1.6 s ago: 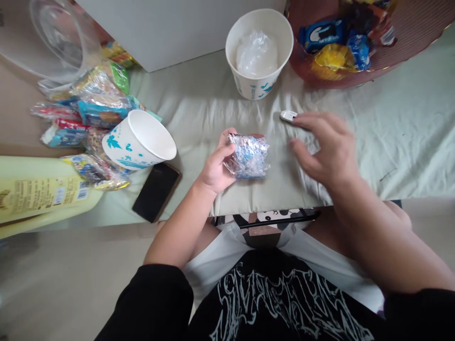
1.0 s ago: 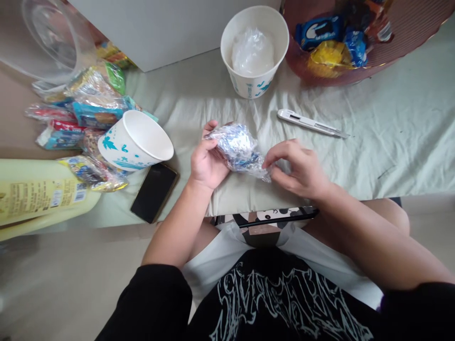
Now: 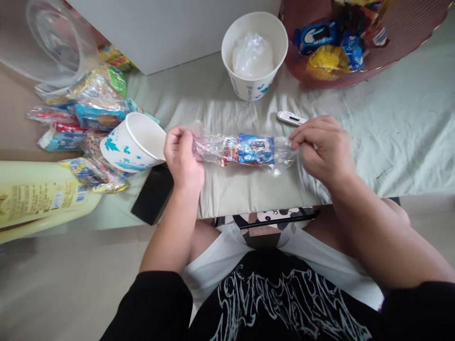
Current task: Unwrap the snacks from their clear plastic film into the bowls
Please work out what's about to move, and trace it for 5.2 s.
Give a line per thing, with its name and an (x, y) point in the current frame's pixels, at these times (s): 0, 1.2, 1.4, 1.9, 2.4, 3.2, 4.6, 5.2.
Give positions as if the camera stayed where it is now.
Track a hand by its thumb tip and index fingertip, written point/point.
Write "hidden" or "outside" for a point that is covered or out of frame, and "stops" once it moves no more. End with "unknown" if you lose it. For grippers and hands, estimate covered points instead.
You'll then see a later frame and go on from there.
blue and brown snack packets: (250, 151) (258, 150) (254, 150) (257, 164) (253, 165) (286, 129) (265, 153) (272, 143)
sheet of clear plastic film: (244, 151) (266, 141) (249, 136) (231, 153) (200, 129) (220, 121) (232, 141) (230, 140)
left hand: (192, 129)/(192, 133) (243, 162)/(235, 172) (237, 156)/(233, 170) (198, 153)/(218, 175) (168, 135)/(207, 141) (171, 120)/(180, 143) (201, 123)/(202, 145) (195, 119)/(199, 143)
right hand: (301, 143)/(291, 152) (285, 147)/(275, 144) (273, 153)/(268, 149) (261, 160)/(250, 149) (253, 159)/(250, 154) (304, 114)/(290, 106) (264, 145)/(262, 149) (280, 136)/(273, 142)

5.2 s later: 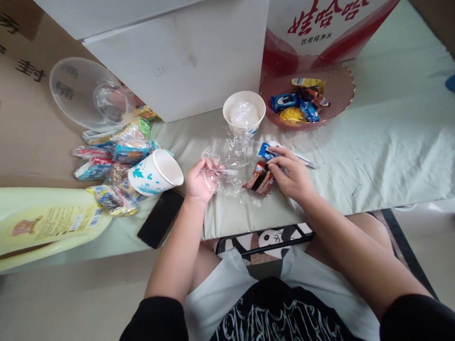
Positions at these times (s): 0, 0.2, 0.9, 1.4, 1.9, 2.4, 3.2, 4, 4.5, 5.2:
blue and brown snack packets: (264, 169) (288, 151) (285, 89) (277, 95) stops
sheet of clear plastic film: (231, 168) (238, 172) (229, 173) (234, 178) (246, 192) (235, 188) (237, 183) (234, 184) (235, 186) (237, 177)
left hand: (205, 154)/(207, 170) (205, 155)/(206, 170) (207, 156)/(207, 172) (221, 175)/(217, 185) (234, 178)/(231, 188) (224, 170)/(217, 171) (214, 161)/(208, 162) (211, 161)/(207, 161) (208, 163)/(208, 164) (247, 212)/(242, 193)
right hand: (269, 164)/(264, 168) (302, 144)/(293, 150) (302, 63)/(301, 71) (263, 178)/(254, 149) (265, 176)/(258, 168) (264, 170)/(268, 170) (272, 171)/(257, 161) (263, 178)/(259, 179) (264, 178)/(259, 180) (270, 167)/(267, 169)

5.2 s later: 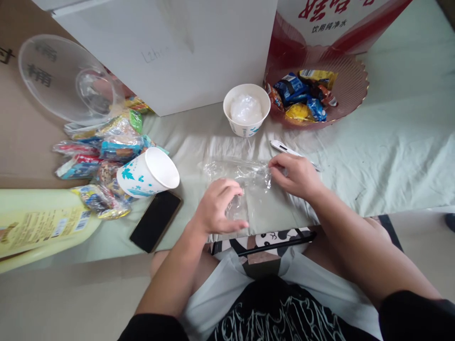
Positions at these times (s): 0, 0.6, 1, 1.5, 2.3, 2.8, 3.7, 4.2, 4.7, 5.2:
sheet of clear plastic film: (238, 178) (234, 158) (235, 171) (236, 173) (249, 169) (245, 172) (248, 172) (229, 174) (231, 159) (247, 177)
left hand: (249, 219)/(243, 197) (197, 167)/(204, 180) (205, 167)/(207, 175) (204, 166)/(205, 177) (216, 170)/(214, 173) (211, 160)/(204, 168) (226, 171)/(225, 178) (207, 168)/(205, 162) (245, 176)/(253, 167) (238, 180)/(251, 179)
right hand: (273, 168)/(270, 171) (270, 174)/(266, 158) (269, 177)/(283, 179) (274, 165)/(273, 168) (288, 150)/(288, 155) (286, 155)/(290, 145) (250, 190)/(246, 163) (249, 175)/(250, 176) (243, 181)/(247, 179) (256, 175)/(260, 146)

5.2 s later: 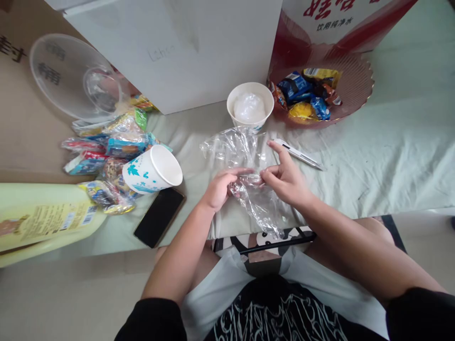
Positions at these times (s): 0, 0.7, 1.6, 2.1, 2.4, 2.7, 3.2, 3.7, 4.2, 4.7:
left hand: (240, 178)/(253, 177) (249, 172)/(245, 178) (249, 173)/(244, 181) (250, 175)/(244, 178) (251, 176)/(242, 174) (251, 177)/(237, 168) (249, 176)/(235, 165) (245, 176)/(227, 163) (246, 182)/(245, 168) (246, 189)/(248, 169)
right hand: (258, 173)/(262, 145) (256, 170)/(264, 144) (260, 168)/(263, 159) (253, 174)/(259, 148) (255, 173)/(259, 150) (255, 173)/(258, 154) (256, 174)/(258, 156) (256, 172)/(258, 156) (251, 180)/(259, 144) (259, 171)/(258, 160)

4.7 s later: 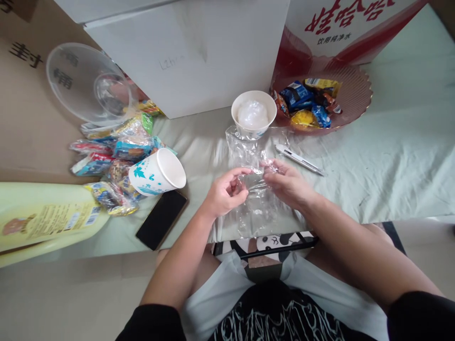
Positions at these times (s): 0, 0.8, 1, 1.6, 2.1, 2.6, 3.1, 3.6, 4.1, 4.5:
sheet of clear plastic film: (253, 178) (252, 182) (250, 178) (251, 188) (248, 188) (252, 186) (250, 193) (281, 116) hidden hidden
left hand: (249, 193)/(252, 173) (243, 183)/(247, 176) (239, 180)/(239, 180) (235, 169)/(235, 178) (247, 179)/(242, 186) (237, 179)/(239, 179) (250, 189)/(254, 171) (231, 184)/(241, 176) (230, 184)/(233, 189) (219, 183)/(220, 190)
right hand: (262, 175)/(262, 165) (260, 182)/(251, 182) (265, 179)/(258, 167) (273, 186)/(254, 159) (252, 188)/(256, 190) (263, 175)/(264, 184) (251, 197)/(255, 182) (274, 136)/(285, 135) (233, 121)/(246, 125) (193, 151)/(190, 153)

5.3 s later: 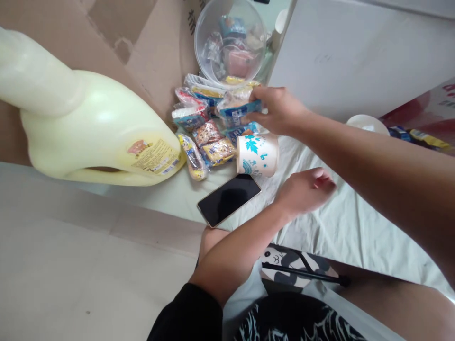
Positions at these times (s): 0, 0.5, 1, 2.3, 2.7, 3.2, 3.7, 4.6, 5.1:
film-wrapped light blue and orange snack bundle: (238, 106) (340, 189) (326, 175) (333, 189) (333, 190) (340, 190) (346, 190) (356, 194) (347, 183)
white utility knife: (376, 194) (376, 194) (380, 190) (397, 188) (414, 189) stops
left hand: (334, 185)/(330, 190) (347, 168)/(343, 167) (335, 173)/(319, 154) (342, 187)/(326, 178) (329, 168)/(311, 173) (310, 166)/(308, 161) (328, 186)/(320, 187) (334, 196)/(312, 188) (333, 170)/(316, 181)
right hand: (246, 118)/(250, 108) (338, 208)/(345, 213) (383, 193)/(379, 185) (387, 189)/(376, 179) (353, 204)/(347, 188) (402, 193)/(401, 194) (382, 197)/(376, 198) (417, 184)/(404, 186) (350, 207)/(338, 205)

